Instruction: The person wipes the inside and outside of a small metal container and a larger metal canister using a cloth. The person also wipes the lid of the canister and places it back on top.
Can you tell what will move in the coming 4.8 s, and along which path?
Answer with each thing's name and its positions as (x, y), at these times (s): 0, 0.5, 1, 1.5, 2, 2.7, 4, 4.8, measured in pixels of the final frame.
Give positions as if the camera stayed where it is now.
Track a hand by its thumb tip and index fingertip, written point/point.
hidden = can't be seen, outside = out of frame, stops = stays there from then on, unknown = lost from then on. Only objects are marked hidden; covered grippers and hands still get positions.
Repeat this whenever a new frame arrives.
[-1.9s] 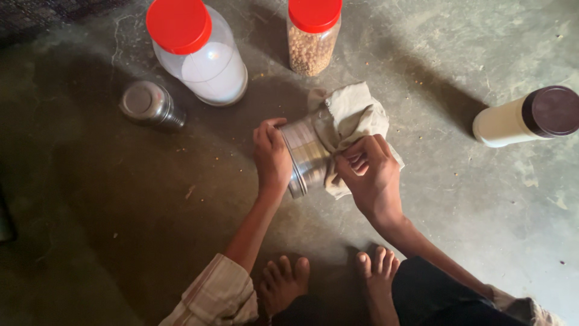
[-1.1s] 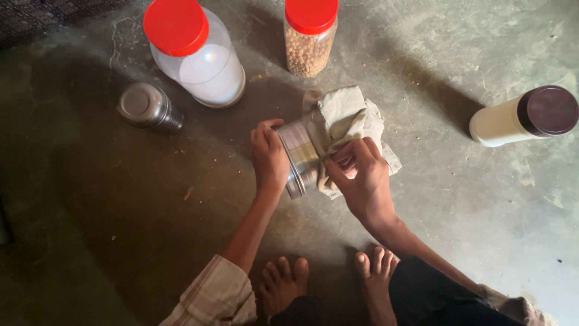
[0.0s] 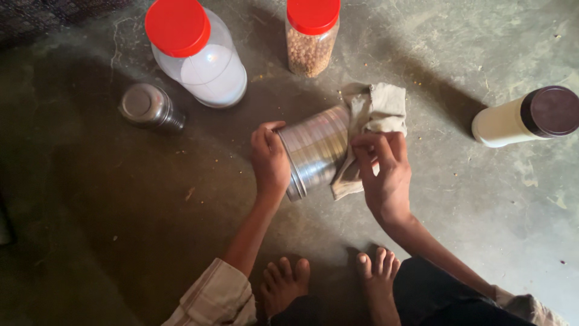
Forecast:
beige cloth: (373, 129) (363, 134) (358, 133) (362, 131) (359, 130) (359, 129) (360, 129) (369, 128)
left hand: (268, 130)/(279, 126) (289, 128)/(280, 126) stops
right hand: (358, 149)/(359, 141) (334, 166)/(341, 158) (328, 166)/(336, 154) (329, 161)/(338, 149) (328, 166)/(336, 146) (332, 163)/(338, 145) (336, 159)/(340, 145) (355, 146)/(353, 135)

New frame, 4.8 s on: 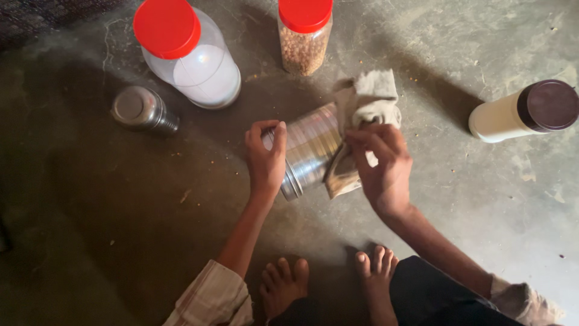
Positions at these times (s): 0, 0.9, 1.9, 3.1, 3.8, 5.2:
large steel canister: (308, 149) (318, 163) (317, 172) (312, 161) (309, 167) (305, 192)
beige cloth: (365, 125) (354, 174) (354, 185) (338, 149) (333, 186) (335, 183)
left hand: (281, 126)/(276, 125) (280, 140)/(287, 122) (293, 170)/(292, 139) (274, 132)/(274, 120) (274, 146)/(273, 127) (276, 152)/(289, 142)
right hand: (351, 144)/(349, 132) (354, 120)/(355, 111) (329, 145)/(332, 134) (307, 203)/(296, 159) (288, 184)/(296, 123) (294, 238)/(295, 163)

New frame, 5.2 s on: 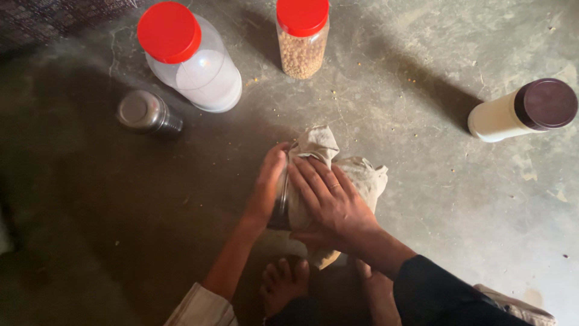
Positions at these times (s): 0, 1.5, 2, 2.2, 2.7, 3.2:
large steel canister: (306, 195) (311, 157) (307, 171) (316, 173) (321, 179) (315, 166)
beige cloth: (335, 186) (340, 176) (345, 163) (354, 166) (355, 184) (351, 173)
left hand: (276, 155)/(290, 146) (291, 146)/(280, 102) (298, 130)/(309, 112) (305, 141)/(307, 121) (300, 170)/(308, 140) (313, 167)/(326, 116)
right hand: (294, 240)/(295, 166) (351, 132)/(341, 122) (320, 158)/(316, 123) (344, 151)/(345, 129) (365, 135)/(344, 144) (353, 143)/(344, 124)

